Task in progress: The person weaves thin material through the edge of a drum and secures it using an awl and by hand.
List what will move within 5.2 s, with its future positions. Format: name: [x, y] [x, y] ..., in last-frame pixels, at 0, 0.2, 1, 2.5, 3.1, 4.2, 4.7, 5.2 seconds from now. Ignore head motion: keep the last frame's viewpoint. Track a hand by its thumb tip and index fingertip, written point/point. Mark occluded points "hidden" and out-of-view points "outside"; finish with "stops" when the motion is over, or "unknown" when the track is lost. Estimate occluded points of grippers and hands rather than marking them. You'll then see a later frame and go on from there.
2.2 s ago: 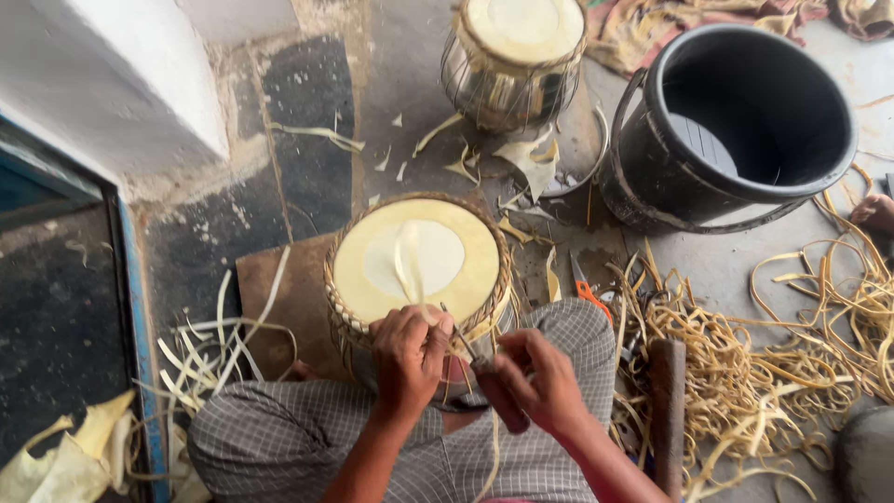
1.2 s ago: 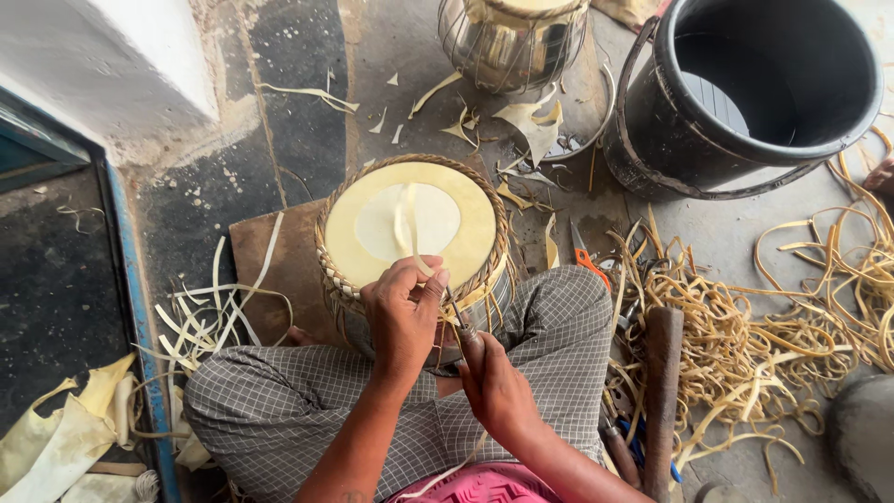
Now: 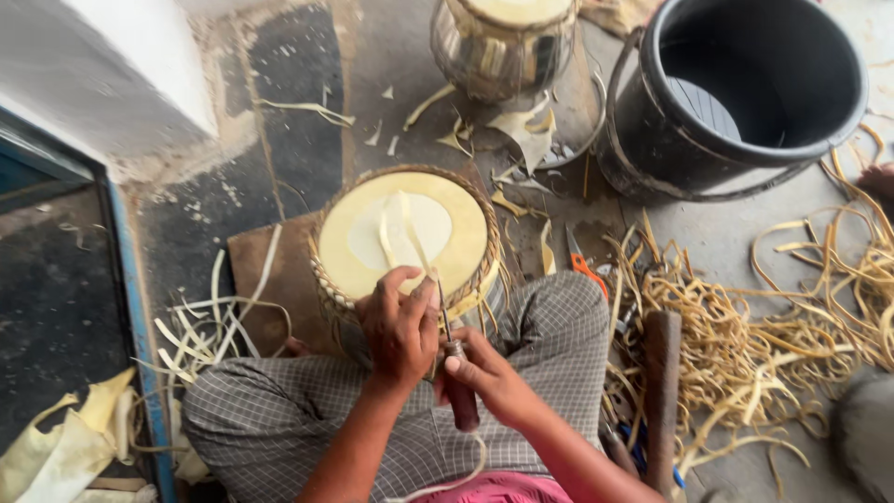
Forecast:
wooden-handled awl: [460, 388] [489, 383] [513, 421] [513, 421] [513, 421] [449, 249] [417, 273] [419, 277]
pale rawhide lacing strip: [405, 231] [414, 242] [454, 323] [491, 366] [514, 399] [515, 349] stops
tabla drum with braided rim: [402, 235] [402, 235] [402, 235] [400, 229] [420, 241] [402, 237] [407, 242] [417, 252]
left hand: [435, 299]/[430, 280] [436, 298]/[430, 287] [433, 312]/[443, 301] [441, 315]/[438, 304] [440, 345]/[421, 331] [444, 347]/[426, 342] [438, 349]/[421, 344] [431, 359]/[417, 347]
right hand: [448, 358]/[454, 334] [476, 383]/[482, 346] [480, 375]/[488, 370] [480, 345]/[496, 343] [576, 442]/[561, 383] [443, 189]/[434, 194] [412, 238]/[415, 257] [425, 244]/[425, 246]

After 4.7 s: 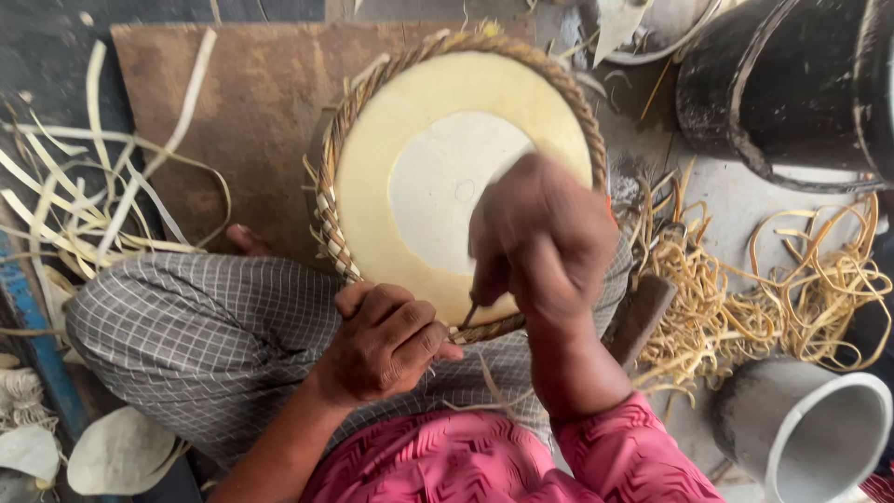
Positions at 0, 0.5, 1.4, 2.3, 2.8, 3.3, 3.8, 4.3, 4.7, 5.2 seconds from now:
pale rawhide lacing strip: [496, 391] [496, 391] [458, 414] [370, 484] [343, 444] [386, 461] [401, 447] stops
tabla drum with braided rim: [461, 189] [476, 210] stops
left hand: [462, 347]/[438, 335] [461, 378]/[443, 356] [423, 393]/[428, 395] [501, 415]/[500, 391] [446, 355]/[450, 342] [444, 348]/[446, 333] [446, 343]/[445, 330] [441, 343]/[439, 334] [436, 337]/[433, 325] [439, 349]/[448, 338]
right hand: [521, 240]/[512, 270] [534, 250]/[511, 228] [531, 401]/[520, 399] [498, 422]/[494, 410] [521, 361]/[528, 347] [500, 388]/[503, 374] [479, 268]/[520, 192] [470, 216]/[469, 199] [466, 211]/[467, 197] [462, 211]/[463, 192]

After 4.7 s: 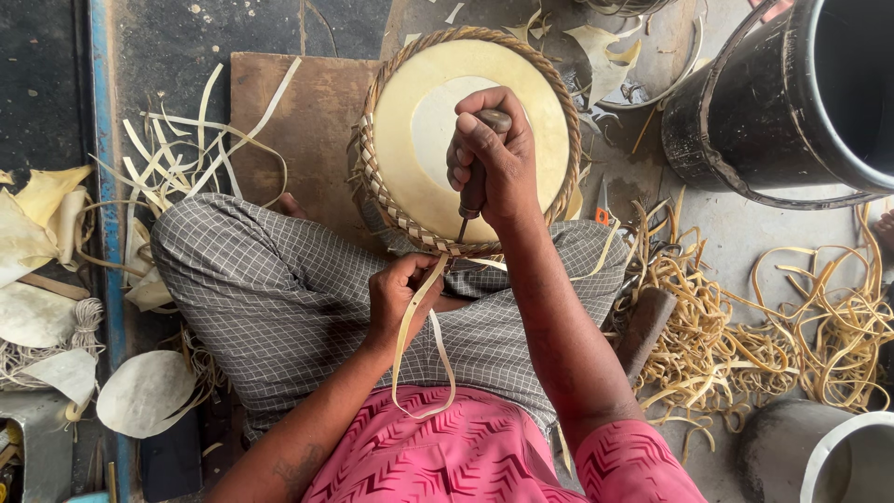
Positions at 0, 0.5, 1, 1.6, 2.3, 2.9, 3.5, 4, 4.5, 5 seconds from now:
wooden-handled awl: [475, 176] [474, 174] [475, 177] [487, 169] [489, 391] [505, 350] [505, 350] [505, 350] [473, 335] [583, 157]
pale rawhide lacing strip: [400, 361] [401, 362] [399, 361] [445, 350] [472, 322] [452, 309] [452, 268] [510, 218] [555, 178] [555, 178]
left hand: [439, 275]/[438, 263] [441, 284]/[449, 273] [445, 277]/[444, 269] [460, 267]/[473, 251] [464, 268]/[479, 249] [470, 263]/[462, 241] [458, 253]/[463, 234] [465, 255]/[459, 242] [478, 234]/[469, 228] [476, 213]/[462, 204]
right hand: [466, 118]/[468, 113] [463, 120]/[465, 111] [471, 124]/[470, 115] [461, 165]/[504, 115] [502, 410]/[470, 378] [472, 241]/[474, 233] [476, 262]/[490, 222] [552, 161]/[571, 154] [468, 355]/[464, 326] [644, 133]/[638, 118]

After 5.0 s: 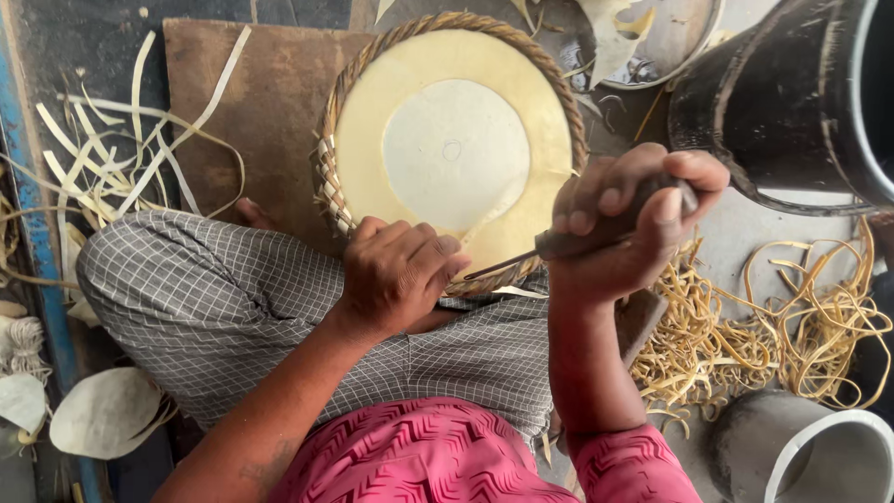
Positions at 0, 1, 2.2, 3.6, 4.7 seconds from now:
wooden-handled awl: [601, 231] [456, 239] [482, 218] stops
pale rawhide lacing strip: [520, 292] [520, 292] [416, 389] [411, 375] [427, 372]
left hand: [467, 258]/[451, 247] [424, 244]/[423, 229] [458, 372]/[475, 338] [435, 298]/[438, 289] [441, 303]/[441, 297]
right hand: [679, 206]/[670, 178] [471, 209]/[458, 226] [488, 373]/[487, 365] [464, 341]/[469, 325] [479, 306]/[484, 304]

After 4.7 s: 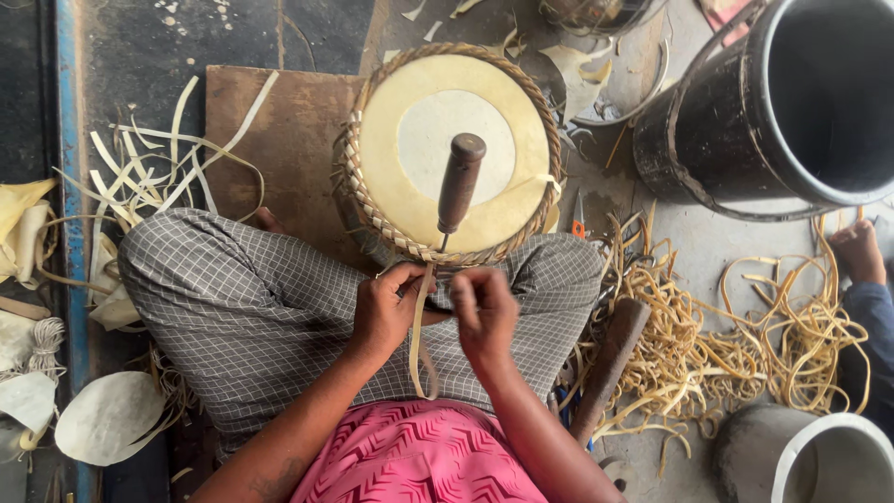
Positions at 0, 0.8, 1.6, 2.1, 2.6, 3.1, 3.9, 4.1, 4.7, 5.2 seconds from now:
wooden-handled awl: [458, 186] [477, 188] [652, 136] [459, 361] [459, 361] [459, 361] [603, 253] [627, 195] [552, 198] [541, 324]
pale rawhide lacing strip: [416, 342] [438, 341] [437, 288] [478, 205] [577, 188] [513, 305] [507, 179] stops
left hand: [428, 278]/[428, 275] [445, 291]/[458, 266] [456, 264]/[470, 248] [441, 268]/[446, 249] [452, 271]/[448, 253] [445, 269]/[437, 264] [452, 279]/[467, 254] [453, 275]/[467, 249] [454, 271]/[466, 239] [456, 268]/[450, 251]
right hand: [461, 275]/[466, 276] [460, 175]/[490, 138] [745, 159]/[705, 147] [475, 268]/[488, 252] [543, 221]/[517, 184] [462, 232]/[469, 228] [569, 270]/[594, 230] [665, 208]/[672, 173] [575, 227]/[578, 226] [534, 350]/[524, 296]

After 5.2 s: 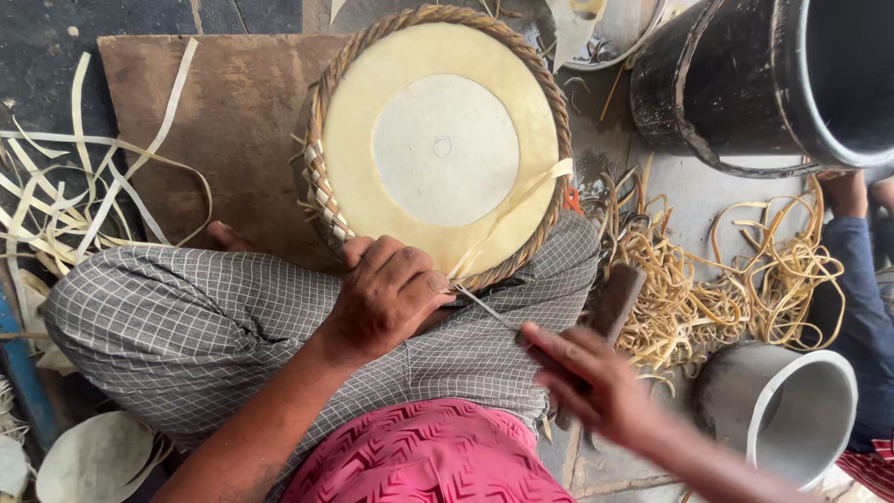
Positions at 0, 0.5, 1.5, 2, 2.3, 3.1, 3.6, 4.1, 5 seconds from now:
wooden-handled awl: [552, 361] [468, 367] [489, 447] [489, 447] [489, 447] [489, 447] [489, 447] [489, 447] [443, 363]
pale rawhide lacing strip: [528, 189] [528, 189] [552, 202] [565, 209] [546, 227] [554, 198] [545, 196] [502, 283] [496, 241]
left hand: [452, 300]/[444, 286] [446, 290]/[438, 284] [4, 250]/[180, 185] [437, 272]/[419, 248] [443, 265]/[449, 261] [478, 338]/[466, 333] [499, 353]/[484, 354] [493, 360]/[475, 353] [419, 260]/[406, 263]
right hand: [543, 377]/[528, 319] [469, 372]/[458, 318] [571, 302]/[551, 278] [465, 258]/[446, 240] [476, 294]/[470, 271] [470, 358]/[454, 342] [489, 358]/[476, 369] [489, 353]/[489, 344] [423, 345]/[406, 326]

